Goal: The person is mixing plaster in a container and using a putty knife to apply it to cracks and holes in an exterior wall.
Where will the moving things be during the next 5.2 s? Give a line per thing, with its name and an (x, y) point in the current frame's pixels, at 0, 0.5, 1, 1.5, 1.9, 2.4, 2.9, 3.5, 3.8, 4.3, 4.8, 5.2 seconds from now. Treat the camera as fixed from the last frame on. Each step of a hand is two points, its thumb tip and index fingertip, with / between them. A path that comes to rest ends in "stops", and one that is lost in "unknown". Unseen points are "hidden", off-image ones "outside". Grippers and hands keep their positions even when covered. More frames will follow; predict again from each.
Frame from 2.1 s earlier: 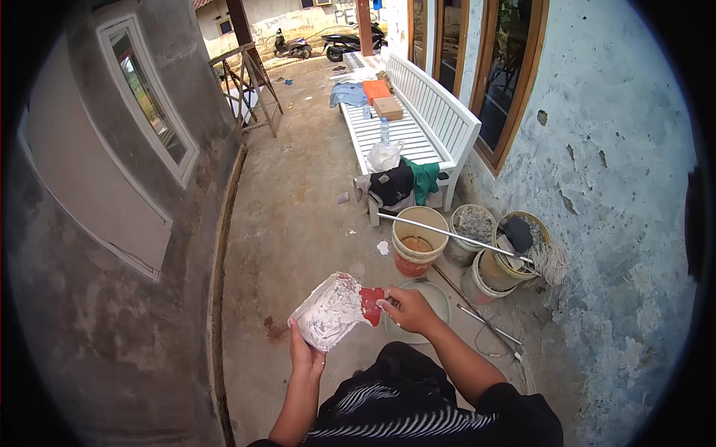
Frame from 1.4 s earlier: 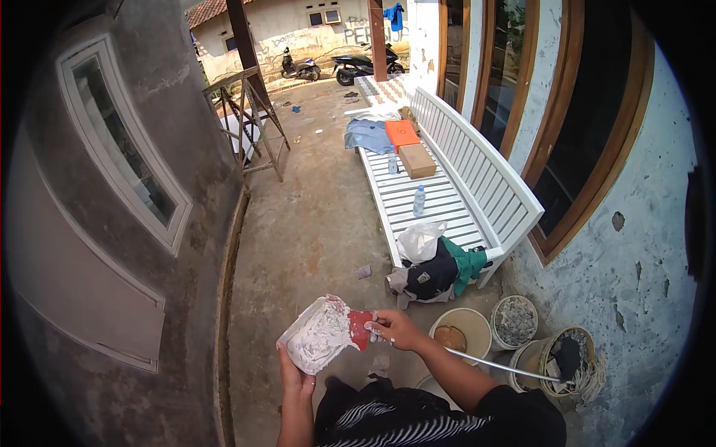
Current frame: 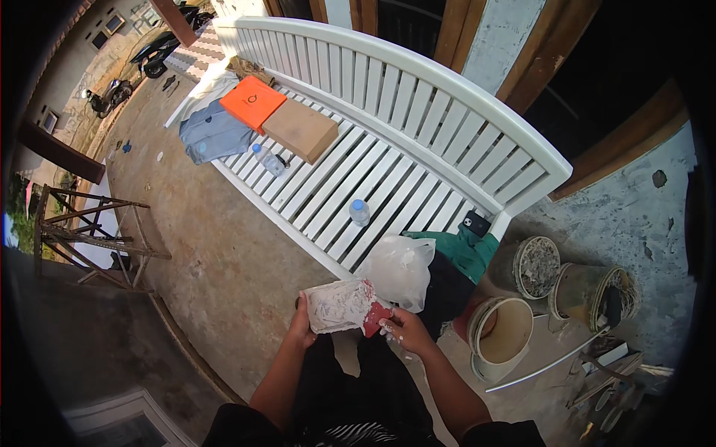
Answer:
white plaster tray: (338, 306) (333, 264) (323, 231) (319, 218) stops
red putty knife: (373, 315) (343, 255) (326, 216) stops
clear plastic water bottle: (360, 213) (360, 213) (360, 213) (359, 218) (352, 225) (335, 252) (328, 260) stops
blue bottle cap: (358, 206) (358, 206) (358, 206) (350, 202) (358, 192) (324, 218) (316, 232) (306, 219) (307, 222) (308, 223) (311, 228) (315, 231)
left hand: (300, 292)/(325, 292) (304, 240)/(318, 248) (305, 214)/(305, 214) (346, 209)/(355, 198) (354, 198)/(360, 189) (333, 224)/(327, 224) (320, 242)/(318, 238) (309, 224)/(306, 226) (309, 228)/(307, 227) (310, 234)/(311, 226) (311, 239)/(313, 230) (318, 242)/(319, 233)
right hand: (381, 321)/(387, 325) (357, 280)/(362, 284) (362, 241)/(384, 233) (350, 221)/(364, 205) (348, 222)/(359, 201) (325, 253)/(336, 240) (319, 267)/(332, 252) stops

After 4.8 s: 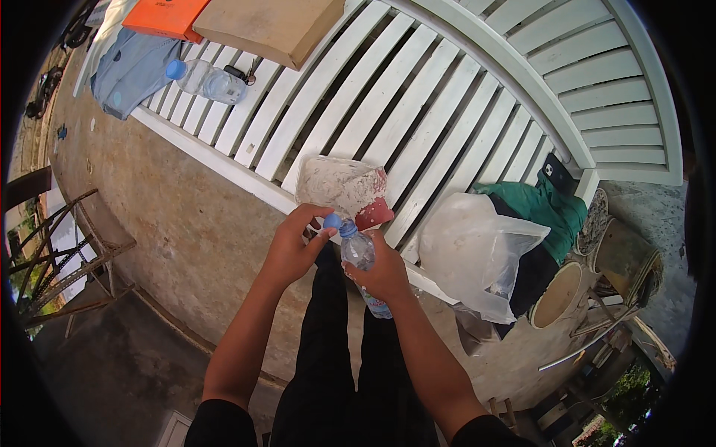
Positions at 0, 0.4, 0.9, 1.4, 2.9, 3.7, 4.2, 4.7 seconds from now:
white plaster tray: (340, 187) (340, 187) (340, 187) (340, 187) (342, 195) (396, 291) hidden outside
clear plastic water bottle: (362, 263) (362, 262) (411, 244) (405, 228) (400, 133) stops
blue bottle cap: (332, 221) (346, 233) (399, 227) (389, 221) (419, 126) stops
left hand: (331, 232)/(331, 213) (347, 241)/(346, 223) (398, 244)/(395, 227) (386, 232)/(394, 201) (305, 179)/(312, 183) (242, 393)/(285, 280) unknown
right hand: (346, 265)/(365, 236) (347, 270)/(367, 239) (393, 250)/(414, 219) (390, 240)/(395, 198) (379, 220)/(388, 221) outside/(575, 439) unknown

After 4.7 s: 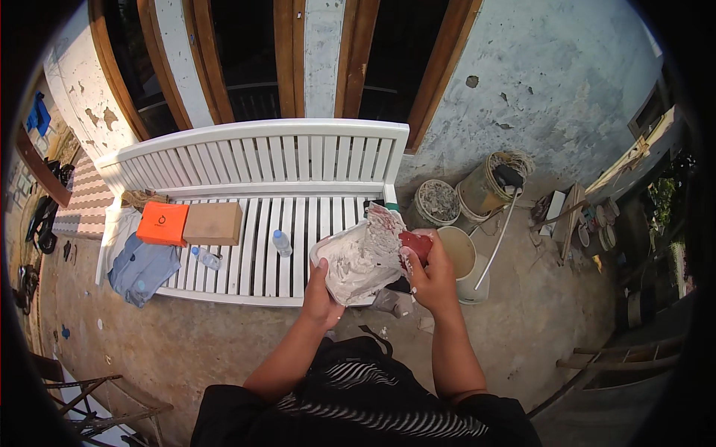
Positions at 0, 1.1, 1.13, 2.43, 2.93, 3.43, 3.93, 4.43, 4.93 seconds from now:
white plaster tray: (356, 263) (510, 278) (512, 275) (590, 287) (602, 266) (604, 227) (595, 200) (584, 171) (578, 155)
red putty knife: (403, 240) (554, 275) (556, 269) (606, 291) (623, 266) (616, 229) (605, 197) (598, 170) (589, 150)
left hand: (323, 257)/(335, 243) (481, 255)/(493, 260) (481, 252)/(494, 257) (576, 267)/(579, 275) (591, 250)/(592, 259) (594, 213)/(594, 221) (586, 191)/(585, 194) (576, 166)/(574, 167) (569, 149)/(568, 151)
right hand: (407, 250)/(415, 238) (543, 288)/(549, 281) (544, 283)/(550, 276) (596, 299)/(600, 295) (615, 274)/(618, 272) (611, 237)/(612, 235) (602, 203)/(602, 200) (595, 174)/(595, 172) (586, 154)/(586, 152)

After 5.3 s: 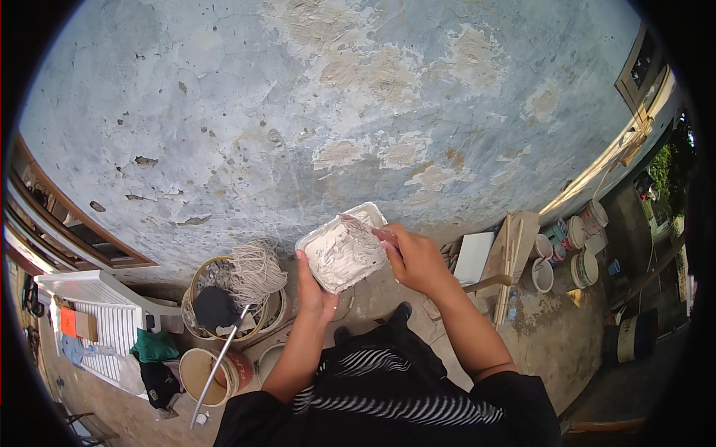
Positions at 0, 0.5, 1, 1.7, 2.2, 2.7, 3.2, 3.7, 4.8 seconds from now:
white plaster tray: (342, 248) (349, 235) (355, 222) (360, 222) (365, 216) (352, 230) (354, 223) (365, 235) (364, 227)
red putty knife: (370, 231) (364, 237) (399, 191) (391, 211) (358, 224) (387, 201) (365, 225) (382, 210) (366, 268)
right hand: (385, 246)/(385, 233) (378, 250)/(378, 237) (410, 206)/(412, 190) (397, 222)/(404, 209) (372, 236)/(374, 224) (394, 215)/(397, 201) (375, 238)/(380, 225) (387, 221)/(393, 208) (395, 266)/(380, 257)

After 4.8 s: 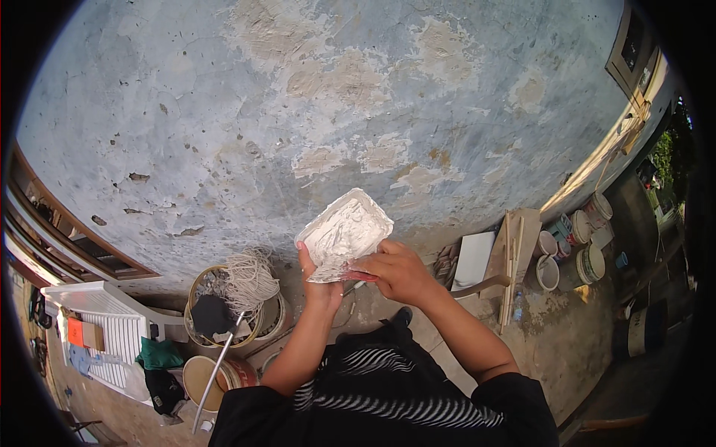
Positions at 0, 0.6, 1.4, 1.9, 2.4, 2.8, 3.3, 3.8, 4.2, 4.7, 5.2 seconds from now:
white plaster tray: (345, 231) (348, 240) (352, 243) (364, 242) (357, 237) (339, 243) (344, 246) (347, 244) (354, 249) (348, 246) (332, 222)
red putty knife: (345, 273) (368, 256) (383, 241) (369, 241) (358, 236) (379, 223) (404, 214) (415, 204) (407, 190) (411, 180) (363, 260)
left hand: (297, 242)/(323, 227) (298, 248)/(326, 232) (308, 248)/(334, 234) (319, 248)/(342, 234) (312, 247)/(335, 230) (300, 249)/(320, 234) (301, 253)/(323, 239) (308, 254)/(328, 241) (315, 257)/(326, 244) (309, 256)/(326, 243) (296, 238)/(317, 222)
right hand: (374, 270)/(357, 261) (390, 264)/(378, 252) (390, 251)/(388, 242) (377, 247)/(379, 245) (364, 245)/(367, 247) (387, 232)/(389, 225) (414, 218)/(414, 208) (422, 210)/(423, 201) (412, 192)/(411, 185) (417, 187)/(415, 180) (389, 265)/(372, 255)

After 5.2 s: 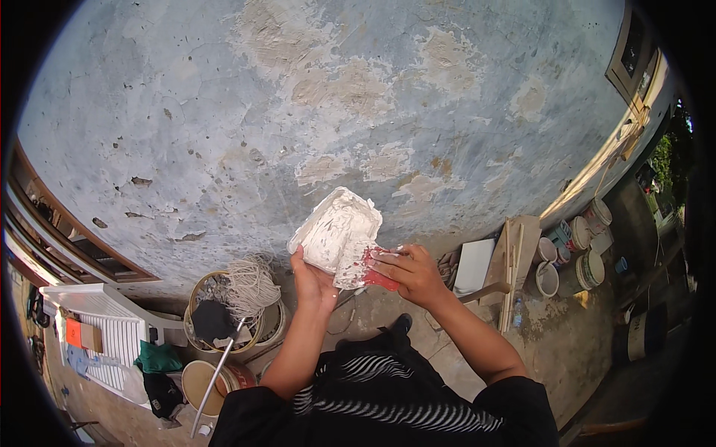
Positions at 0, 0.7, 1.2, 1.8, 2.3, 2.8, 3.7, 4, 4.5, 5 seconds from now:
white plaster tray: (335, 230) (336, 229) (331, 225) (334, 231) (324, 219) (332, 232) (351, 246) (347, 244) (352, 249) (354, 251)
red putty knife: (366, 268) (369, 276) (422, 225) (393, 235) (397, 242) (406, 204) (379, 213) (389, 228) (376, 234) (385, 228)
left hand: (299, 245)/(320, 229) (304, 242)/(324, 227) (300, 241)/(314, 225) (305, 251)/(317, 230) (296, 240)/(307, 221) (301, 254)/(313, 233) (320, 259)/(331, 241) (319, 258)/(320, 238) (325, 261)/(328, 242) (325, 262)/(324, 239)
right hand: (391, 273)/(375, 264) (393, 282)/(379, 273) (421, 243)/(417, 235) (399, 242)/(396, 236) (406, 249)/(404, 237) (413, 211)/(410, 207) (395, 225)/(385, 216) (396, 241)/(396, 234) (391, 248)/(388, 237) (393, 245)/(394, 235)

